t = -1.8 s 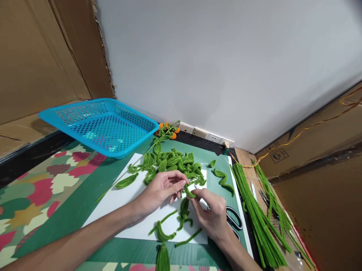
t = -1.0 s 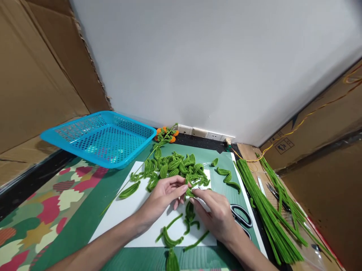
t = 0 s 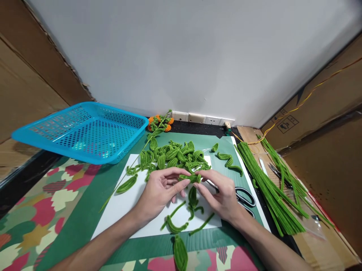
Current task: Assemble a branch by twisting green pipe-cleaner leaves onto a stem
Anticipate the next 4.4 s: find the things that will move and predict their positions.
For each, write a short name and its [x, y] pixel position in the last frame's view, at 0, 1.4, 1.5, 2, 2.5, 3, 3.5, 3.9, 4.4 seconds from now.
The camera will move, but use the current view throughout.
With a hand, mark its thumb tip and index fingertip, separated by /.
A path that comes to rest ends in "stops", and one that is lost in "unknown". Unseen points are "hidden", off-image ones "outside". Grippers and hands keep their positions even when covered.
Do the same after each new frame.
green pipe-cleaner leaf: [191, 178] [193, 172] [193, 172] [193, 171] [187, 176] [190, 184] [188, 190] [186, 191] [190, 177]
left hand: [192, 181]/[190, 176] [190, 175]/[188, 173] [190, 175]/[188, 173] [190, 176]/[189, 186] [181, 167]/[179, 188] [185, 171]/[182, 193] [187, 175]/[184, 195] [184, 171]/[186, 184] [190, 179]/[187, 176]
right hand: [198, 185]/[194, 174] [201, 183]/[194, 179] [202, 183]/[194, 178] [197, 187]/[201, 167] [198, 188]/[193, 172] [199, 189]/[195, 182] [195, 192]/[193, 195] [196, 190]/[187, 187] [200, 184]/[193, 179]

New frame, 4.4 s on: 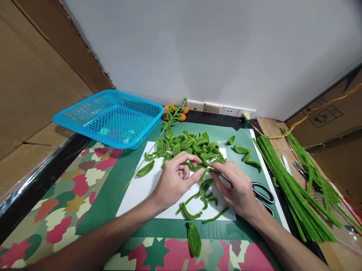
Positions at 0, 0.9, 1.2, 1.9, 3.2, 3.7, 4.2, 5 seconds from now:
green pipe-cleaner leaf: [205, 166] [213, 168] [217, 175] [225, 192] hidden hidden hidden hidden
short green pipe-cleaner piece: [216, 216] [216, 216] [210, 220] [212, 197] [205, 170] stops
left hand: [205, 169]/[201, 165] [194, 156]/[204, 164] [193, 154]/[202, 167] [198, 162]/[203, 175] [201, 164]/[204, 165] [203, 166]/[204, 168] [202, 166]/[202, 167] [200, 163]/[200, 162]
right hand: [214, 174]/[208, 168] [216, 172]/[214, 171] [210, 223]/[214, 209] [210, 201]/[214, 201] [213, 175]/[210, 173] [212, 176]/[210, 178] [215, 174]/[213, 178] [214, 174]/[214, 173]

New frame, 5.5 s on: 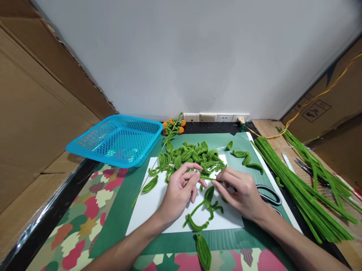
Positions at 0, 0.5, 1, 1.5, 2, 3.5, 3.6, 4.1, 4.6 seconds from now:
short green pipe-cleaner piece: [208, 178] [205, 176] [198, 183] [197, 180] [205, 181] [215, 175] [215, 176] [215, 173] [212, 174]
left hand: [202, 173]/[201, 171] [206, 175]/[203, 168] [211, 184]/[211, 184] [208, 180]/[208, 182] [208, 180]/[207, 182] [211, 180]/[208, 184] [210, 180]/[207, 184] [208, 177]/[207, 181] [206, 176]/[204, 179]
right hand: [216, 182]/[218, 187] [215, 184]/[216, 189] [215, 186]/[215, 190] [212, 189]/[213, 196] [217, 186]/[213, 190] [225, 169]/[227, 172] [225, 168]/[227, 172] [223, 169]/[226, 173] [223, 169]/[224, 173]

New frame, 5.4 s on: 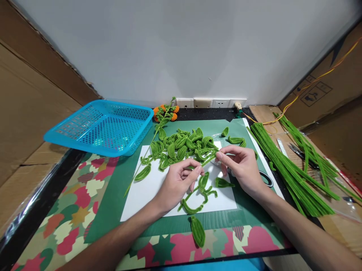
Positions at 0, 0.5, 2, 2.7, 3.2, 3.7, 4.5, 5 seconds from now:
short green pipe-cleaner piece: [208, 160] [213, 162] [202, 164] [203, 164] [201, 167] [201, 167] [197, 167] [200, 166]
black and white scissors: [265, 179] [265, 179] [265, 179] [265, 179] [265, 179] [265, 179] [265, 179] [240, 178]
left hand: [204, 167]/[203, 175] [207, 171]/[206, 179] [202, 169]/[200, 175] [205, 170]/[202, 170] [207, 171]/[202, 178] [207, 172]/[200, 180] [200, 162]/[199, 163] [202, 166]/[202, 168]
right hand: [216, 156]/[218, 158] [211, 166]/[203, 155] [209, 169]/[198, 171] [203, 171]/[204, 167] [204, 174]/[204, 175] [203, 176]/[203, 177] [211, 167]/[211, 170] [257, 191]/[252, 177]

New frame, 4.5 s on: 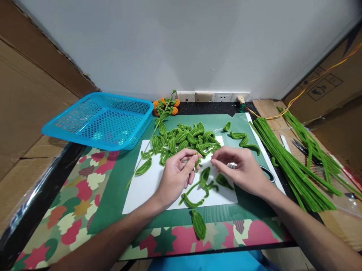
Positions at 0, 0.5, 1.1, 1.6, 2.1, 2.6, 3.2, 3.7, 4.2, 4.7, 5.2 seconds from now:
short green pipe-cleaner piece: [198, 161] [201, 160] [199, 161] [200, 164] [196, 162] [196, 167] [198, 167] [198, 169] [199, 173] [200, 164] [199, 162]
black and white scissors: [266, 174] [242, 172] [245, 169] [231, 156] [216, 162] [216, 166] [215, 165] [214, 168] [214, 170] [218, 162] [233, 144]
left hand: [200, 156]/[200, 157] [203, 161]/[202, 163] [204, 164]/[203, 164] [204, 165]/[205, 165] [200, 163]/[201, 160] [201, 166]/[200, 164] [201, 167]/[201, 164] [201, 170]/[201, 166] [202, 170]/[200, 169] [203, 166]/[200, 165] [201, 162]/[204, 162]
right hand: [212, 162]/[212, 165] [258, 186]/[253, 172] [256, 180]/[252, 165] [232, 169]/[233, 146] [211, 183]/[212, 156] [212, 184]/[211, 157] [211, 186]/[210, 158] [209, 190]/[210, 161] [211, 187]/[208, 160] [216, 176]/[214, 154] [229, 154]/[232, 139]

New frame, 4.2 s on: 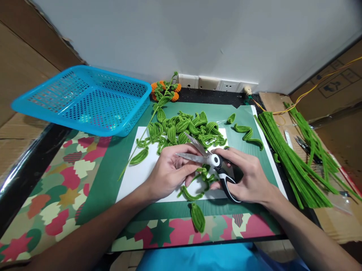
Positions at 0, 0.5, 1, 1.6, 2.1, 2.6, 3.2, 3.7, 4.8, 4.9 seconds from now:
short green pipe-cleaner piece: [202, 166] [204, 157] [202, 154] [202, 153] [196, 154] [196, 154] [205, 165] [204, 165] [209, 167] [208, 166]
black and white scissors: [218, 164] [224, 156] [239, 137] [238, 137] [239, 138] [235, 143] stops
left hand: [206, 164]/[203, 162] [209, 159]/[204, 158] [206, 155]/[208, 155] [205, 153]/[204, 154] [200, 149]/[210, 149] [202, 157]/[208, 140] [206, 161]/[213, 145] [205, 158]/[209, 148] [212, 165]/[204, 174] [213, 168]/[202, 175]
right hand: [213, 181]/[211, 153] [219, 170]/[219, 146] [233, 148]/[238, 132] [244, 147]/[240, 133] [245, 147]/[241, 136] [237, 149]/[232, 144] [213, 168]/[210, 170] [212, 170]/[206, 169] [222, 171]/[209, 171] [221, 170]/[210, 171]

